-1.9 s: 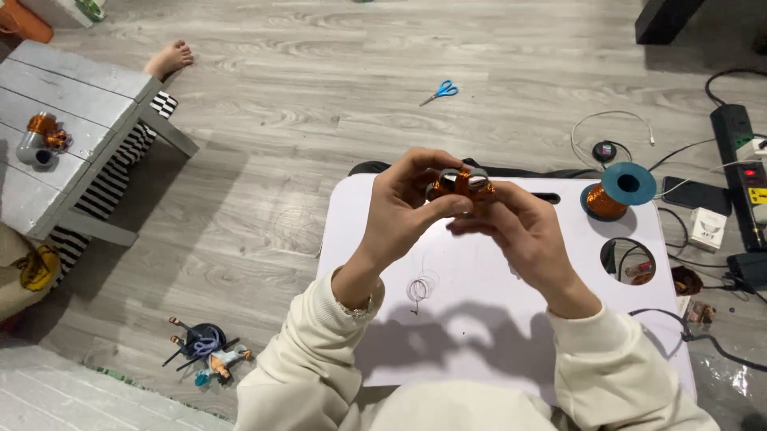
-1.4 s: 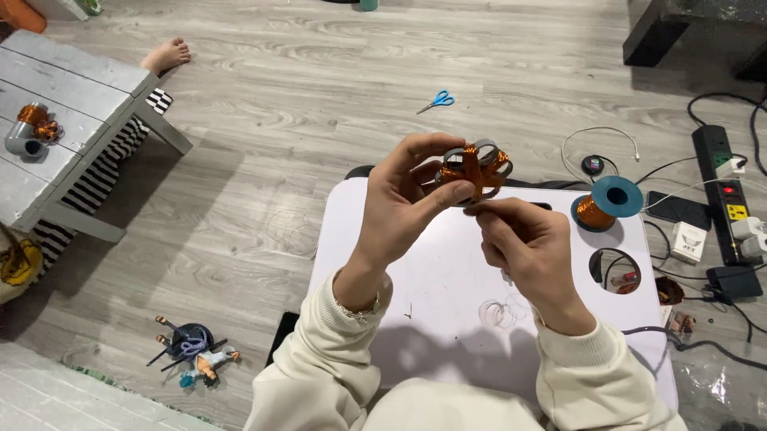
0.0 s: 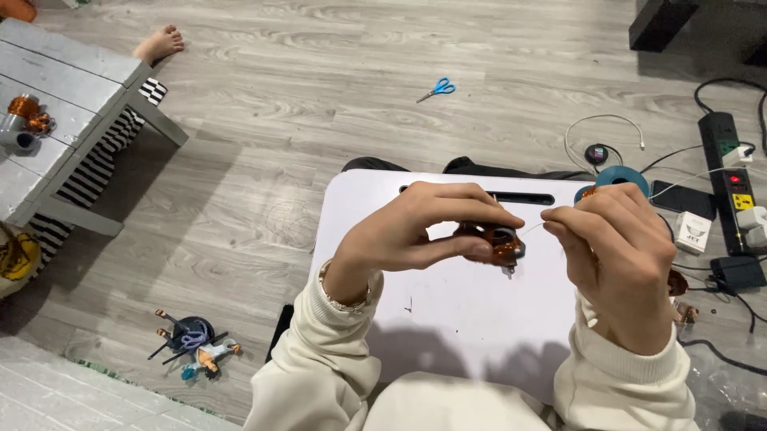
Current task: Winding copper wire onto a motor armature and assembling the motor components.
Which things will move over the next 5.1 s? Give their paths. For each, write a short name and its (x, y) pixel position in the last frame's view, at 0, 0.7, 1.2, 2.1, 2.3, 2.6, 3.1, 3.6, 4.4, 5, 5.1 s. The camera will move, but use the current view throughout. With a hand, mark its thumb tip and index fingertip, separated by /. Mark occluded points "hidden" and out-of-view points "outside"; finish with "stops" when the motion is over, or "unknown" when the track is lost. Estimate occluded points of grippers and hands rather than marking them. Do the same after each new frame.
gray ring core wound with copper wire: (494, 243) (498, 184) (494, 175) (493, 180) (495, 176) (488, 170) (475, 159) (475, 162) (489, 174) (459, 163) (446, 159)
loose strand of thin copper wire: (533, 227) (476, 244) (534, 239) (506, 237) (501, 236) (492, 236) (499, 210) (500, 215) (505, 201) (508, 191) (513, 178)
left hand: (485, 253)/(512, 228) (473, 197)/(469, 150) (495, 189)/(511, 162) (477, 189)/(479, 144) (485, 190)/(483, 145) (475, 181)/(471, 139) (451, 163)/(459, 124) (449, 167)/(459, 129) (468, 174)/(482, 132) (437, 166)/(448, 125) (421, 162)/(431, 123)
right hand: (539, 215)/(548, 218) (507, 229)/(488, 232) (528, 220)/(537, 216) (487, 234)/(474, 239) (488, 231)/(475, 235) (500, 221)/(478, 220) (516, 202)/(508, 194) (519, 215)/(514, 207) (493, 220)/(490, 215) (564, 159)/(531, 179) (576, 151)/(544, 169)

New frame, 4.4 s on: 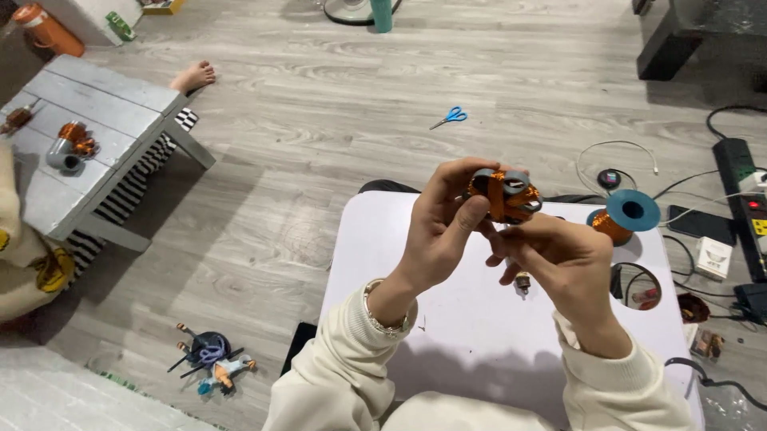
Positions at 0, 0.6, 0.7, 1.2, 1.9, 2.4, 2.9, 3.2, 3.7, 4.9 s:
gray ring core wound with copper wire: (505, 196) (477, 186) (465, 183) (415, 161) (506, 194) (510, 192) (532, 256) (531, 247) (504, 188) (517, 246)
loose strand of thin copper wire: (519, 222) (522, 213) (527, 201) (551, 178) (490, 234) (585, 238) (559, 262) (545, 275) (523, 295) hidden
left hand: (485, 196)/(497, 158) (455, 189)/(466, 151) (441, 185)/(451, 149) (395, 170)/(393, 131) (497, 202)/(500, 167) (503, 205)/(504, 171) (525, 262)/(546, 239) (516, 236)/(537, 208) (491, 187)/(491, 169) (502, 255)/(514, 220)
right hand: (508, 241)/(506, 236) (576, 184)/(545, 202) (588, 176)/(557, 193) (607, 161)/(592, 149) (519, 224)/(503, 206) (506, 238)/(495, 238) (563, 239)/(564, 237) (553, 217)/(539, 229) (503, 227)/(491, 233) (543, 229)/(537, 225)

